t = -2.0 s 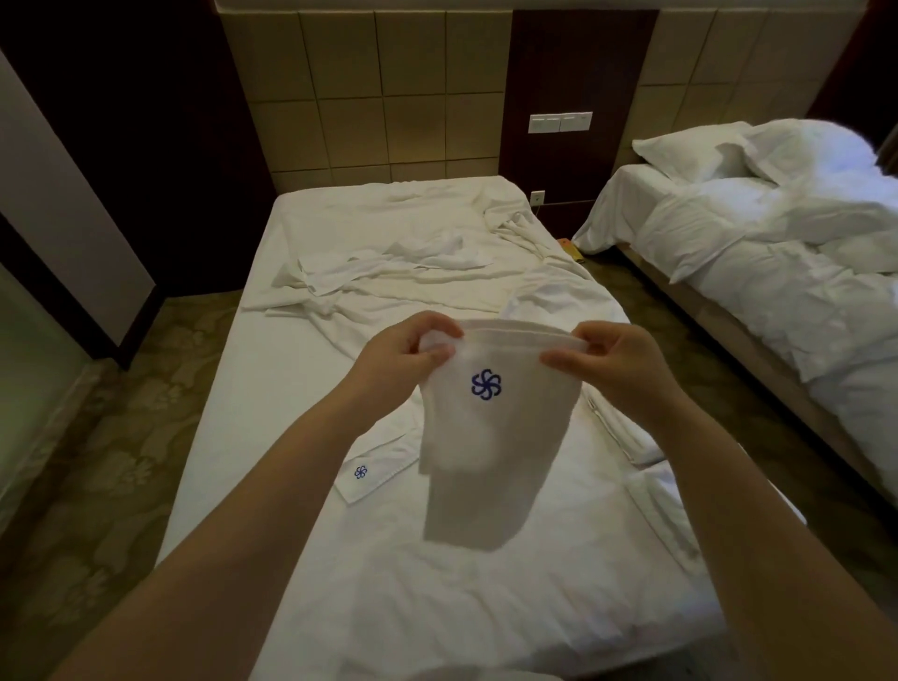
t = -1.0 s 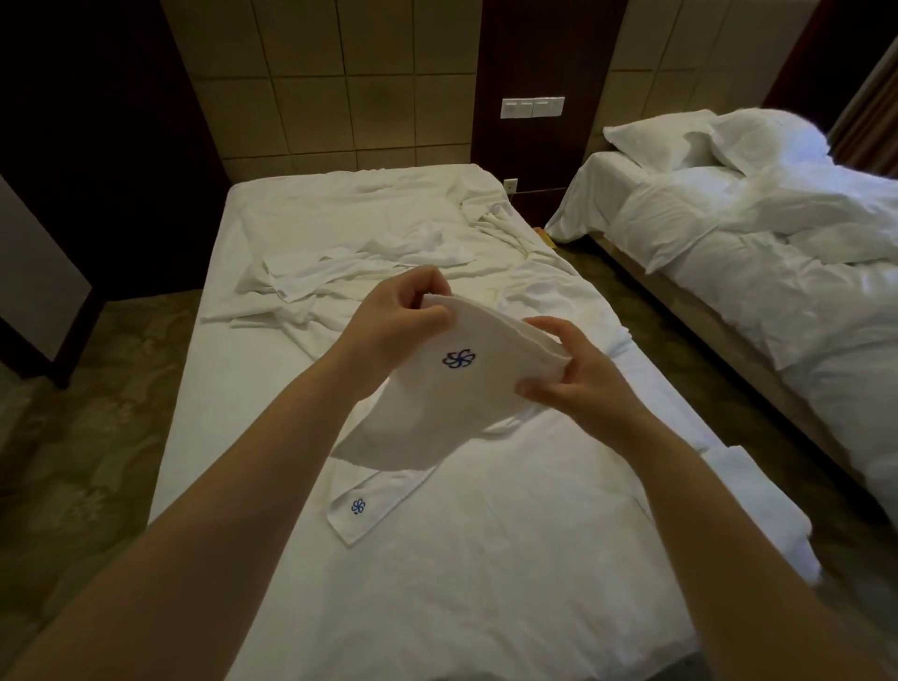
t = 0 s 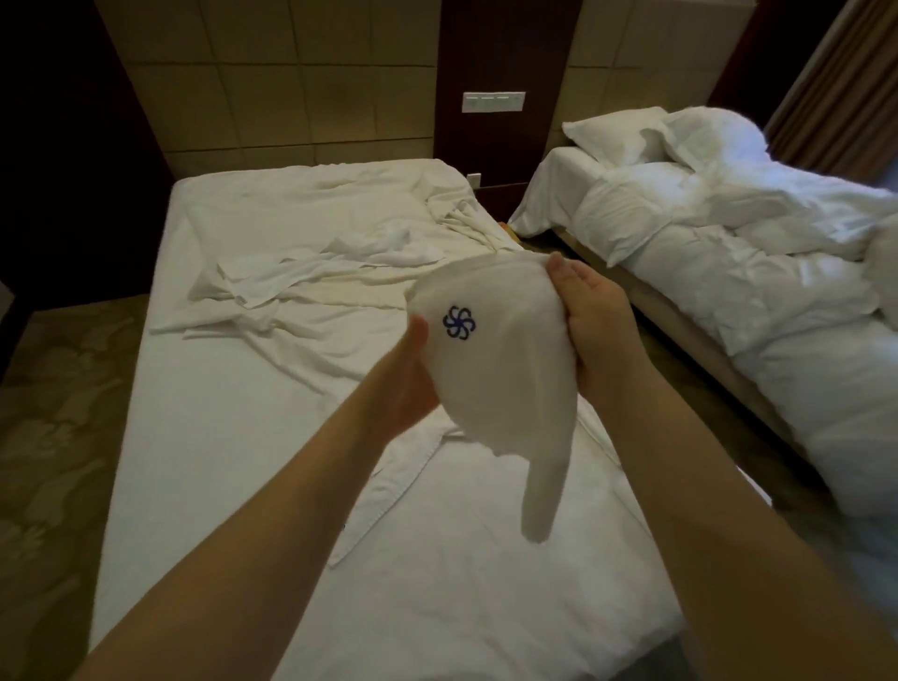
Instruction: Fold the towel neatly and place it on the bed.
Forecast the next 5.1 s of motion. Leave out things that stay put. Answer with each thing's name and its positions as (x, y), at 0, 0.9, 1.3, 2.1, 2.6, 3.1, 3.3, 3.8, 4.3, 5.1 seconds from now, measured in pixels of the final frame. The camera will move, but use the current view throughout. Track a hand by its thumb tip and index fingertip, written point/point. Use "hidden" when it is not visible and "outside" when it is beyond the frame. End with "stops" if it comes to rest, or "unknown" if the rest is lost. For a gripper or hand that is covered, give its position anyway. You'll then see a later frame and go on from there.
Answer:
white washcloth with blue flower: (502, 358) (534, 446) (541, 424) (636, 481) (670, 466) (630, 406) (635, 428) (618, 418) (651, 415) (594, 421)
left hand: (444, 305)/(489, 309) (502, 408)/(502, 400) (501, 374)/(501, 382) (640, 453)/(578, 369) (650, 450)/(657, 428) (602, 367)/(593, 308) (624, 383)/(629, 358) (589, 356)/(584, 350) (630, 357)/(633, 355) (576, 365)/(577, 351)
right hand: (547, 253)/(524, 265) (577, 395)/(577, 376) (627, 390)/(616, 392) (691, 458)/(677, 442) (703, 440)/(705, 430) (694, 400)/(671, 397) (695, 393)/(684, 384) (701, 415)/(694, 406) (677, 360)/(692, 361) (639, 398)/(620, 396)

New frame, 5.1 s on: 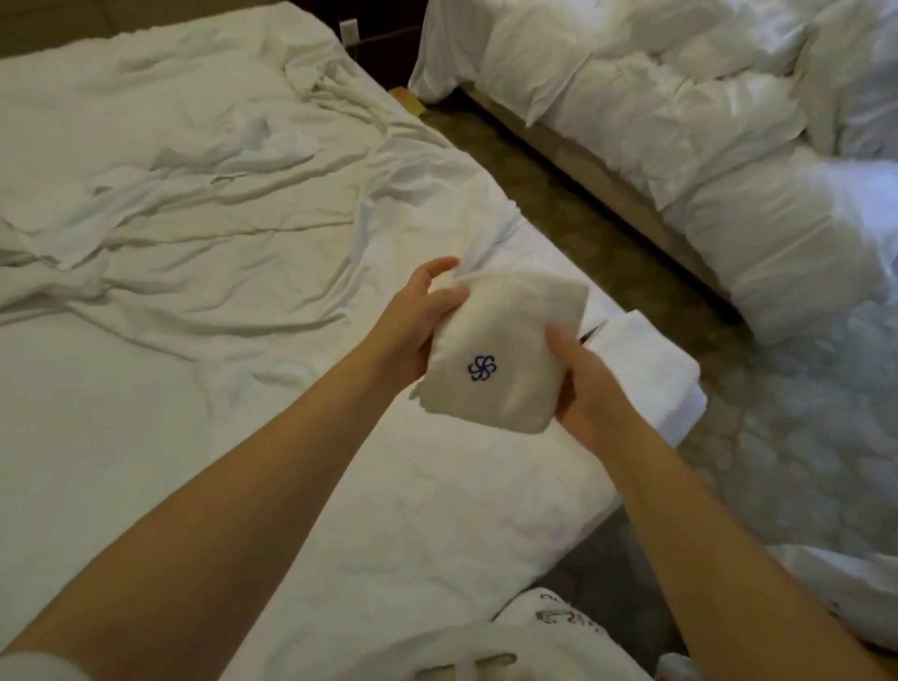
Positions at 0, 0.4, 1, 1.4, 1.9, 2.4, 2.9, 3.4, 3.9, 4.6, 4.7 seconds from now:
white washcloth with blue flower: (501, 351) (485, 344) stops
white washcloth with blue flower: (203, 400) (203, 400) (203, 400) (203, 400) (277, 420) (259, 427) (228, 367) (379, 340) (385, 353) (365, 427) (332, 414)
left hand: (463, 289)/(464, 269) (465, 326)/(450, 298) (432, 352)/(428, 326) (333, 406)/(328, 386) (257, 486)/(229, 458) (216, 524)/(211, 514) outside (110, 366)/(111, 307) (137, 267)/(219, 299) (257, 327)/(288, 303) (159, 343)/(203, 317)
right hand: (545, 322)/(524, 318) (499, 339)/(501, 331) (497, 333)/(515, 314) (387, 364)/(379, 345) (321, 411)/(340, 381) (313, 416)/(322, 377) (287, 255)/(319, 263) (441, 142)/(441, 124) (485, 268)/(455, 261) (230, 337)/(275, 288) (269, 344)/(299, 297)

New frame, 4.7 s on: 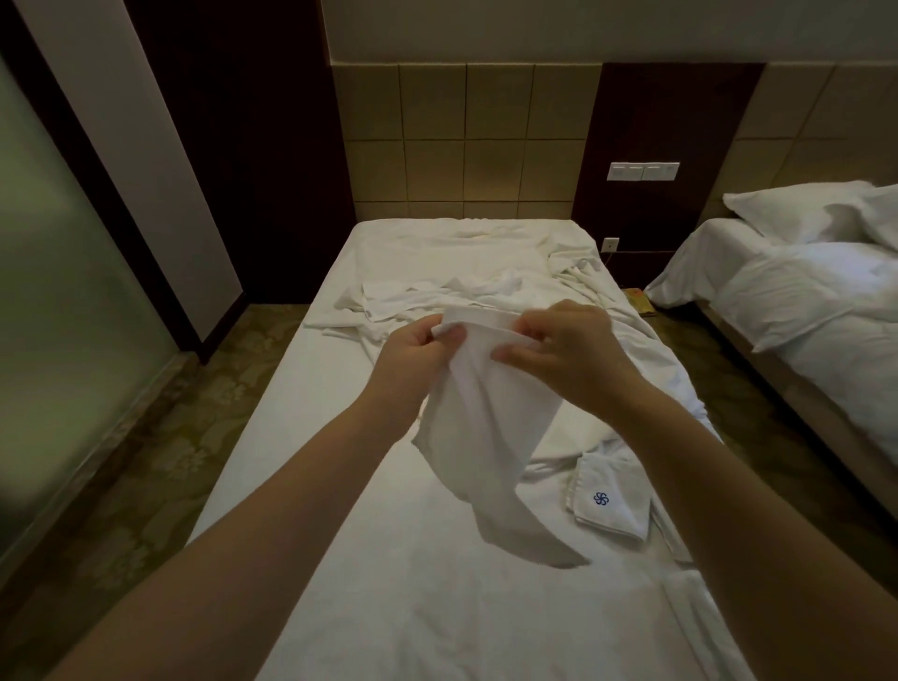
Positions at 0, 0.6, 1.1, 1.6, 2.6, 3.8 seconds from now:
white washcloth with blue flower: (484, 421) (450, 349) (448, 385) (460, 388) (463, 568) (472, 532)
left hand: (458, 328)/(475, 327) (396, 291)/(393, 290) (413, 307)/(397, 295) (430, 323)/(422, 317) (423, 574)/(416, 561) (453, 486)/(448, 499)
right hand: (491, 345)/(508, 339) (462, 269)/(487, 283) (472, 298)/(508, 320) (515, 334)/(534, 351) (486, 602)/(504, 594) (506, 511)/(509, 525)

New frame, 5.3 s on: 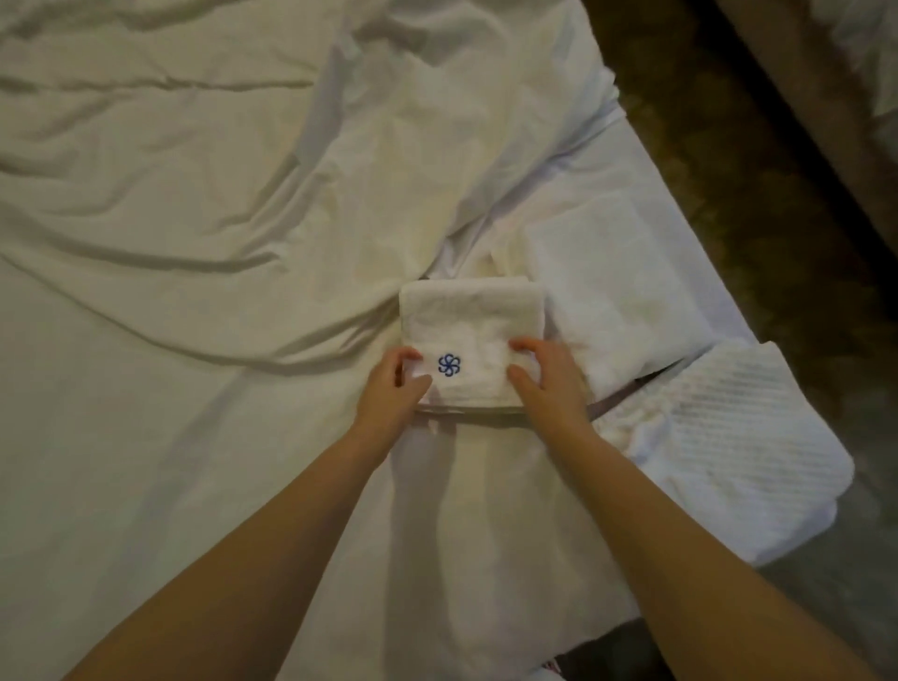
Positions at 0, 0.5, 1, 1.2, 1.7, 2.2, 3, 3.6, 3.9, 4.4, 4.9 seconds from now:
white hand towel with purple flower: outside outside outside outside outside outside outside outside outside outside (34, 21)
left hand: (434, 377)/(424, 358) (419, 328)/(390, 310) outside outside unknown
right hand: (513, 368)/(512, 345) (507, 340)/(502, 300) (264, 628)/(274, 531) outside unknown

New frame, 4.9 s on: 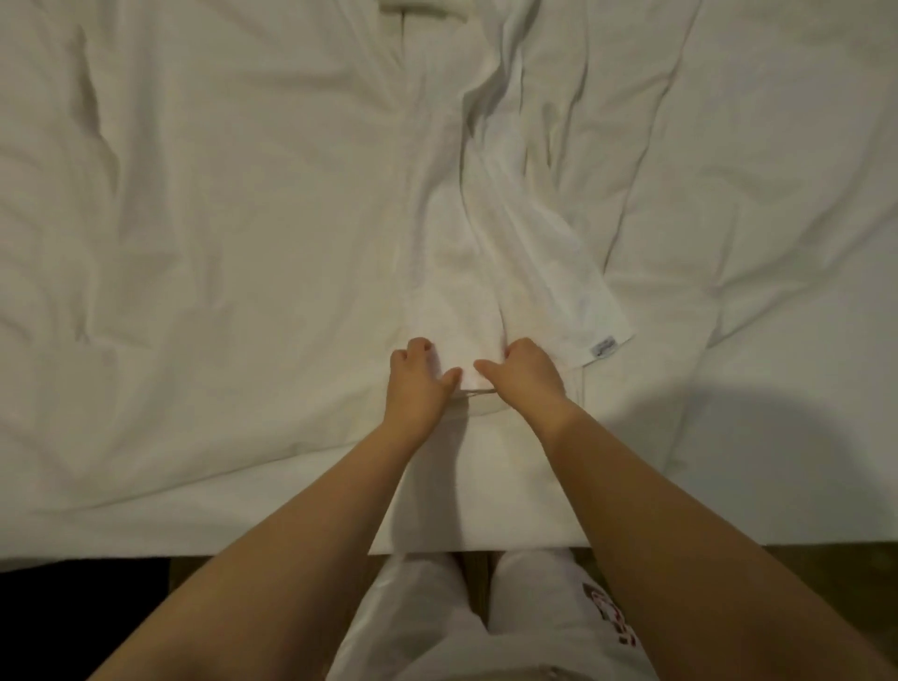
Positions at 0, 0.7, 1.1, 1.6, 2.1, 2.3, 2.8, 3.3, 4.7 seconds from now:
white hand towel with purple flower: (491, 225) outside (709, 135) (571, 112) outside outside (509, 45) outside (489, 66)

